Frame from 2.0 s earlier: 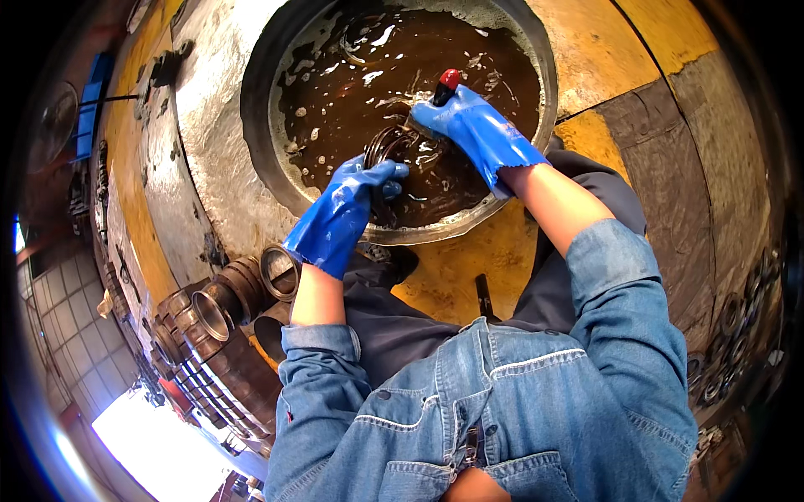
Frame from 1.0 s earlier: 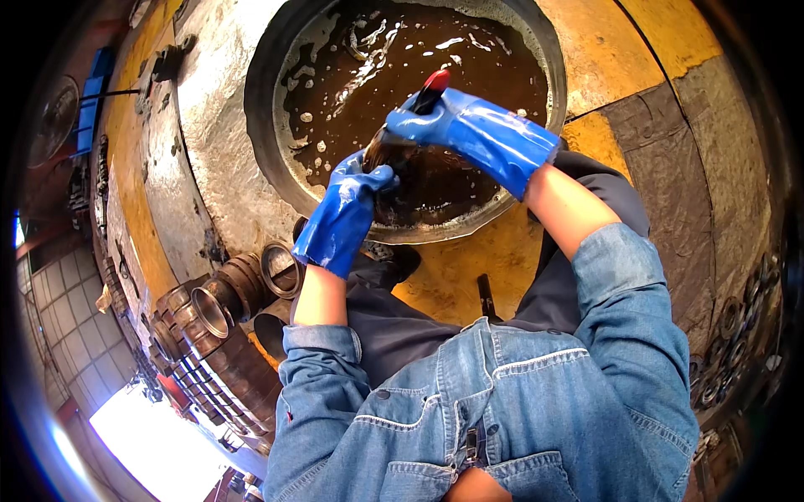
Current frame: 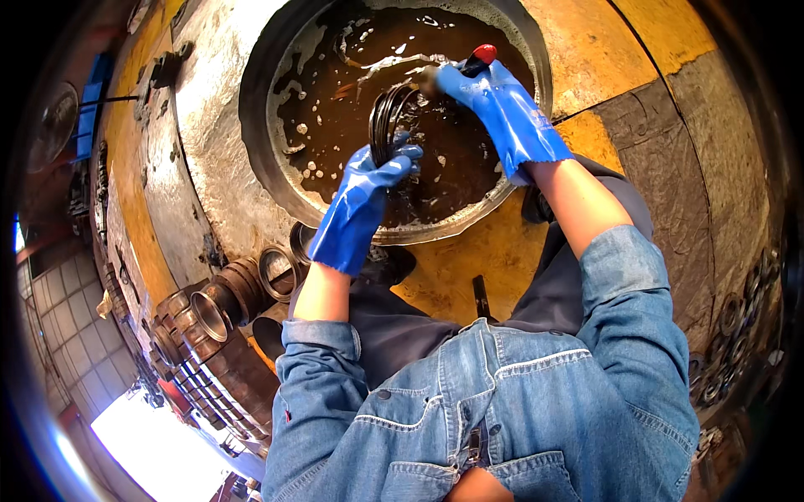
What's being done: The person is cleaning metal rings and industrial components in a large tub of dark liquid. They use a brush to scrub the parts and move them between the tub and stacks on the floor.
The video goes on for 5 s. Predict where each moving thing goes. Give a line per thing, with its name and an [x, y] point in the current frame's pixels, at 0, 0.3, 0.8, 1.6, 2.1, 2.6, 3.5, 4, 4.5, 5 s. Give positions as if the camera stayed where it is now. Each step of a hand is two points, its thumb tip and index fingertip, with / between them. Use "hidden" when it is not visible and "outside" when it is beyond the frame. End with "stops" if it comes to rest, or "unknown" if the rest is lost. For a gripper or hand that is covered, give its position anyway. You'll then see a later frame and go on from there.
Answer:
bunch of thin metal rings: [391, 119] [380, 149] [378, 184] [392, 137] [374, 154] [384, 152] [375, 175] [382, 189] [400, 141] [373, 145]
brush with red-tipped black handle: [461, 70] [421, 93] [389, 122] [468, 75] [409, 104] [418, 99] [397, 111] [385, 126] [449, 79] [420, 90]
left hand: [404, 154]/[407, 139] [387, 156]/[392, 148] [379, 162]/[379, 149] [403, 158]/[410, 151] [380, 171]/[384, 153] [391, 169]/[396, 151] [374, 163]/[377, 150] [378, 163]/[385, 150] [408, 154]/[416, 153] [382, 155]/[390, 150]
right hand: [448, 75]/[457, 81] [387, 106]/[393, 125] [366, 138]/[376, 147] [456, 77]/[466, 86] [393, 118]/[397, 136] [407, 107]/[422, 120] [371, 120]/[378, 138] [366, 113]/[381, 123] [431, 88]/[442, 96] [398, 110]/[395, 118]

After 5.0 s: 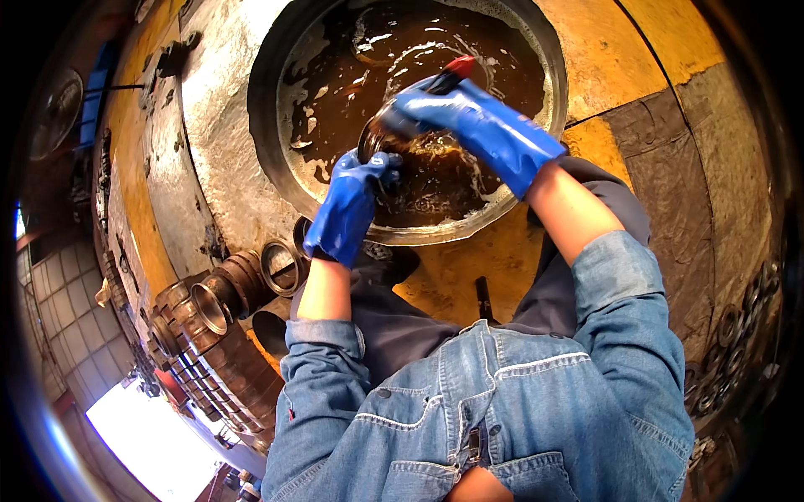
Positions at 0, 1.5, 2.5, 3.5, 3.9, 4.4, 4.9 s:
bunch of thin metal rings: [378, 146] [394, 147] [402, 149] [385, 146] [394, 145] [401, 118] [385, 156]
brush with red-tipped black handle: [427, 92] [459, 84] [445, 99] [435, 90] [431, 91] [485, 68] [412, 105]
left hand: [387, 156]/[395, 151] [387, 142]/[399, 145] [407, 165]/[411, 168] [386, 165]/[391, 155] [397, 164]/[402, 157] [424, 156]/[426, 140] [392, 166]/[397, 158]
right hand: [405, 112]/[401, 119] [438, 89]/[434, 104] [433, 109]/[449, 113] [410, 100]/[407, 106] [421, 102]/[429, 112] [474, 72]/[480, 78] [389, 119]/[398, 133]

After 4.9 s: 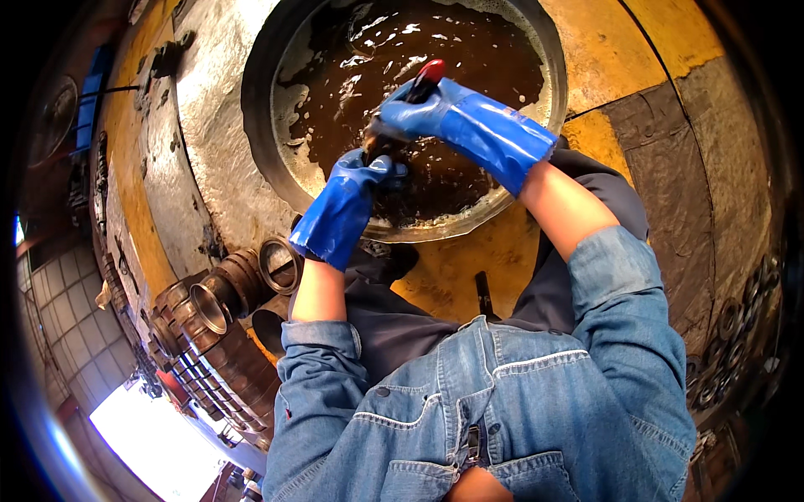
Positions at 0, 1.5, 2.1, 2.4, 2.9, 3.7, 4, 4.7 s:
bunch of thin metal rings: [383, 151] [383, 159] [380, 147] [392, 140] [386, 137] [389, 140] [389, 129] [377, 150]
brush with red-tipped black handle: [411, 99] [409, 97] [416, 97] [452, 85] [447, 70] [439, 91] [460, 68] [416, 91]
left hand: [391, 161]/[396, 152] [390, 152]/[392, 147] [385, 162]/[391, 154] [396, 149]/[407, 152] [390, 145]/[398, 140] [391, 158]/[398, 154] [410, 141]/[415, 136] [385, 162]/[394, 153]
right hand: [387, 114]/[396, 127] [386, 110]/[391, 121] [400, 112]/[410, 119] [436, 98]/[450, 102] [409, 104]/[426, 107] [423, 99]/[434, 99] [450, 73]/[456, 74] [397, 102]/[413, 111]

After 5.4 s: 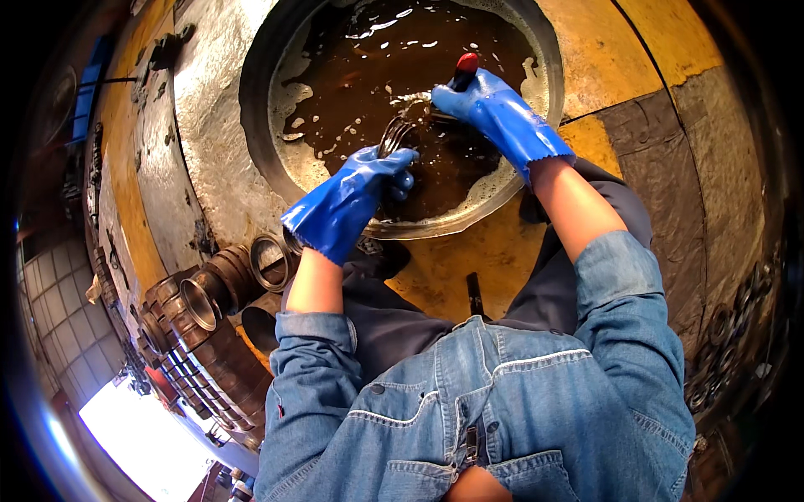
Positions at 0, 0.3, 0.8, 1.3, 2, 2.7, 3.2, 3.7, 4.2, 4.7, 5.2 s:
bunch of thin metal rings: [397, 138] [401, 113] [382, 135] [389, 132] [348, 112] [361, 103] [349, 110] [354, 105] [373, 119] [384, 118] [412, 164]
brush with red-tipped black handle: [456, 85] [485, 63] [422, 89] [432, 83] [396, 97] [412, 115] [445, 101] [415, 109] [411, 113] [435, 114] [432, 110]
left hand: [411, 152]/[412, 159] [420, 153]/[419, 143] [389, 155]/[395, 145] [390, 151]/[398, 149] [322, 100]/[347, 92] [345, 109]/[367, 104] [339, 113]/[355, 110] [330, 111]/[353, 104] [358, 113]/[382, 109] [379, 121]/[395, 122] [399, 170]/[400, 153]
right hand: [440, 94]/[453, 96] [477, 65]/[482, 72] [400, 102]/[404, 104] [412, 90]/[420, 97] [373, 96]/[373, 83] [398, 134]/[404, 134] [434, 112]/[445, 119] [401, 123]/[400, 123] [403, 115]/[407, 108] [419, 137]/[422, 141] [420, 128]/[437, 132]

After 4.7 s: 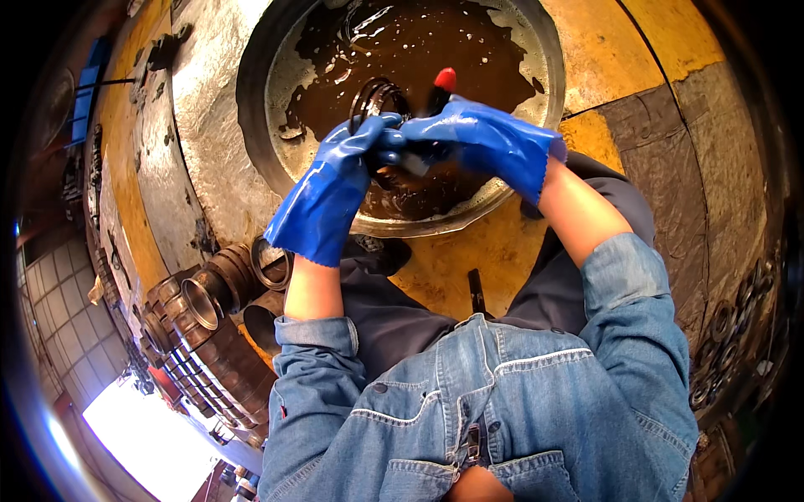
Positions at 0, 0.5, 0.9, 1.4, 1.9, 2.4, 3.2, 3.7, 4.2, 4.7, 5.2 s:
bunch of thin metal rings: [381, 115] [410, 161] [381, 142] [378, 146] [418, 126] [393, 173] [395, 136] [398, 129] [382, 134] [391, 137] [400, 128]
brush with red-tipped black handle: [432, 110] [429, 107] [420, 124] [410, 140] [468, 75] [405, 105] [441, 89] [467, 68] [432, 72] [446, 87] [477, 64]
left hand: [375, 119]/[392, 119] [397, 168]/[397, 151] [376, 142]/[380, 132] [348, 115]/[380, 114] [429, 138]/[443, 135] [390, 162]/[395, 147] [396, 149]/[411, 145] [407, 141]/[416, 141] [381, 151]/[389, 135] [402, 151]/[405, 148] [405, 136]/[413, 138]
right hand: [416, 135]/[420, 139] [417, 126]/[435, 129] [405, 145]/[421, 148] [408, 155]/[420, 154] [464, 83]/[473, 84] [386, 124]/[403, 130] [429, 101]/[446, 102] [448, 77]/[459, 78] [406, 88]/[404, 102] [431, 102]/[446, 102] [457, 72]/[465, 81]

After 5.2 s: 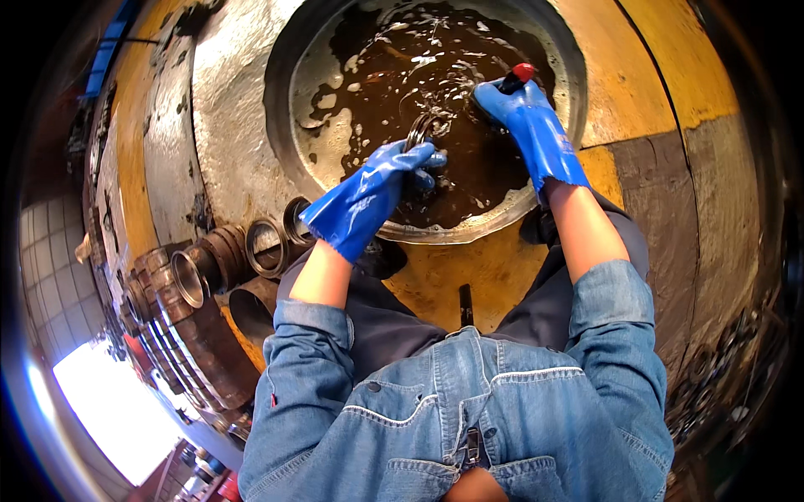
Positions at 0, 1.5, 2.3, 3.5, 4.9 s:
bunch of thin metal rings: [422, 136] [418, 139] [396, 149] [398, 140] [413, 133]
brush with red-tipped black handle: [506, 87] [505, 81] [426, 110] [435, 100] [477, 86]
left hand: [426, 143]/[432, 147] [435, 156]/[438, 153] [409, 157]/[415, 144] [408, 150]/[413, 139] [416, 143]/[421, 146]
right hand: [486, 91]/[492, 101] [486, 87]/[492, 93] [411, 113]/[420, 126] [414, 112]/[418, 121] [449, 95]/[445, 105]

